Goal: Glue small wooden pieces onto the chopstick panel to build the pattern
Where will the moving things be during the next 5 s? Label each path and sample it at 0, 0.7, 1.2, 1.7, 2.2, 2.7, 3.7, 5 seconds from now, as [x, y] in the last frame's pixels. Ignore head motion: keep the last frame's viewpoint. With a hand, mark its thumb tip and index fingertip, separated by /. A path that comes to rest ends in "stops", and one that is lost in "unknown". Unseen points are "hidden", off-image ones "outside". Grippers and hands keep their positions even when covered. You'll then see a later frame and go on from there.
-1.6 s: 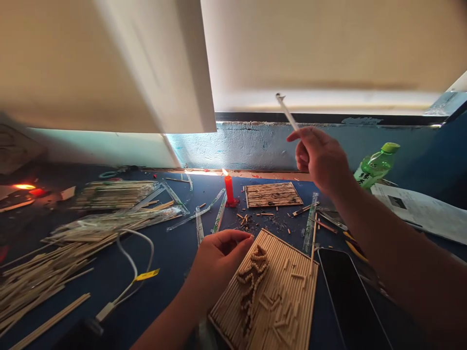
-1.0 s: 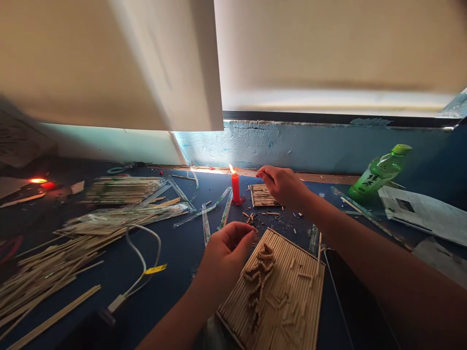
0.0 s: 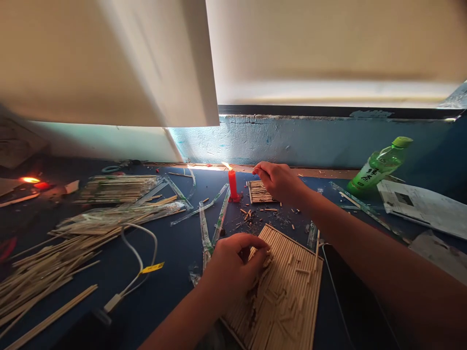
translucent hot glue stick: [244, 169] [246, 169] [245, 169] [246, 170] [246, 169] [247, 170] [270, 228] [305, 205]
small cut wooden piece: hidden hidden hidden hidden hidden hidden [245, 218] [262, 237]
left hand: [266, 251]/[267, 251] [266, 251]/[268, 252] [265, 250]/[267, 251] [266, 251]/[268, 254] [265, 252]/[267, 253] [266, 249]/[265, 250] [243, 222]/[242, 223] [263, 235]/[258, 239]
right hand: [259, 171]/[254, 175] [259, 172]/[255, 177] [259, 172]/[255, 177] [259, 172]/[255, 177] [260, 173]/[255, 177] [261, 173]/[260, 180] [284, 239]/[286, 251] [304, 216]/[308, 214]

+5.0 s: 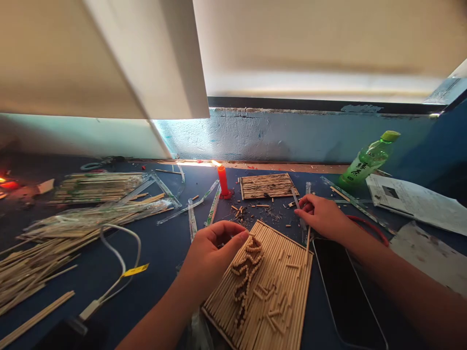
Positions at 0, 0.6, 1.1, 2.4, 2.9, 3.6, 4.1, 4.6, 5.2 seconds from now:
small cut wooden piece: [251, 234] [257, 241] [250, 239] [258, 247] [259, 248] [259, 247] [258, 245] hidden hidden
small cut wooden piece: hidden hidden hidden hidden hidden hidden [290, 261] [268, 251] [259, 241]
left hand: [251, 232]/[247, 236] [256, 238]/[252, 241] [254, 240]/[252, 245] [256, 248]/[256, 251] [255, 249]/[255, 252] [256, 247]/[257, 251] [256, 247]/[255, 253] [265, 257]/[264, 251] [263, 243]/[260, 246]
right hand: [295, 211]/[299, 209] [295, 206]/[295, 202] [257, 241]/[255, 245] [271, 254]/[267, 255] [270, 254]/[268, 257] [271, 255]/[265, 256] [296, 262]/[292, 257] [277, 254]/[279, 253] [265, 250]/[266, 249]

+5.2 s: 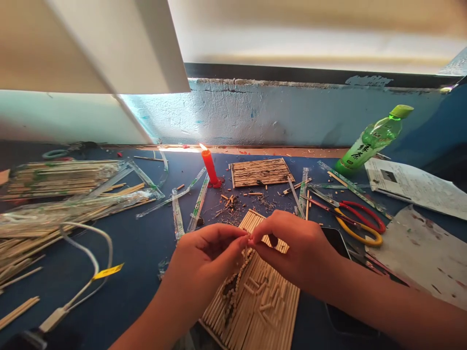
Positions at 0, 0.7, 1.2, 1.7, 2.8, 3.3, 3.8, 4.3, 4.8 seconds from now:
translucent hot glue stick: [296, 196] [296, 178] [269, 163] [211, 144] [218, 148] stops
small cut wooden piece: [249, 237] [242, 232] [238, 231] [237, 237] [237, 233] [238, 228] [235, 228] [233, 226] [229, 223]
left hand: [252, 240]/[250, 242] [240, 228]/[237, 226] [239, 229]/[234, 224] [237, 233]/[236, 224] [237, 234]/[232, 220] [236, 231]/[234, 226] [234, 232]/[234, 225] [231, 227]/[231, 223] [225, 218]/[221, 217]
right hand: [255, 248]/[257, 247] [300, 194]/[303, 195] [287, 173]/[280, 173] [234, 151]/[228, 153] [239, 154]/[233, 154] [238, 155]/[233, 153] [241, 154]/[235, 152] stops

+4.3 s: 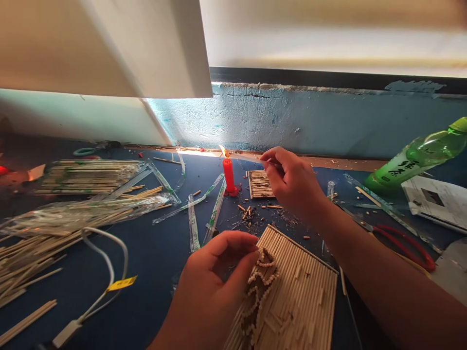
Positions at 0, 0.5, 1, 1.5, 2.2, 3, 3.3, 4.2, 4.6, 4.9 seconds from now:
translucent hot glue stick: [247, 157] [247, 158] [247, 158] [248, 158] [293, 231] [287, 248] [288, 248] [300, 215] [297, 216] [297, 217]
small cut wooden piece: [259, 251] [255, 248] [256, 249] [257, 251] [253, 240] [255, 242] [256, 242] [279, 272] [282, 279] hidden
left hand: [257, 253]/[255, 246] [252, 242]/[245, 238] [251, 241]/[247, 239] [251, 244]/[248, 244] [249, 240]/[239, 237] [248, 241]/[240, 241] [249, 240]/[240, 240] [270, 273]/[279, 277] [277, 277]/[289, 280] [279, 280]/[291, 286]
right hand: [270, 166]/[263, 164] [270, 166]/[263, 164] [269, 167]/[262, 164] [270, 167]/[262, 166] [322, 242]/[312, 252] [313, 254]/[303, 269] [312, 256]/[302, 272] [315, 230]/[308, 241] stops

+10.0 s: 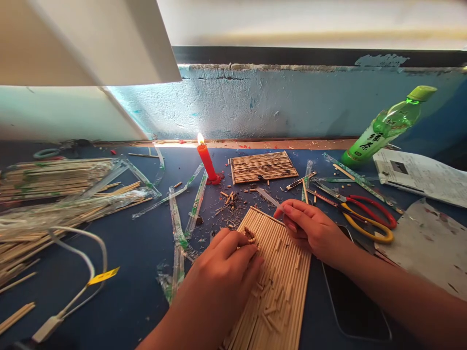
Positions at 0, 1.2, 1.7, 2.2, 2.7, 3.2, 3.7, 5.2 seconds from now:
translucent hot glue stick: [269, 197] [287, 200] [275, 215] [289, 199] [285, 185] [291, 146] [227, 135] [219, 144]
small cut wooden piece: hidden [288, 255] [281, 248] [266, 242] [245, 240] [226, 215] [232, 262] [222, 235]
long wooden chopstick: [305, 192] [305, 192] [305, 192] [305, 192] [305, 192] [298, 222] [288, 247] [288, 247]
left hand: [259, 257]/[265, 255] [233, 233]/[230, 235] [236, 234]/[232, 238] [253, 253]/[251, 238] [243, 234]/[242, 235] [227, 224]/[223, 217] [240, 263]/[238, 259] [226, 233]/[228, 229]
right hand: [284, 207]/[278, 219] [284, 226]/[296, 237] [282, 253]/[280, 248] [270, 244]/[273, 240] [288, 210]/[280, 222] [305, 163]/[297, 172] [241, 145]/[241, 149] [237, 155]/[232, 155]

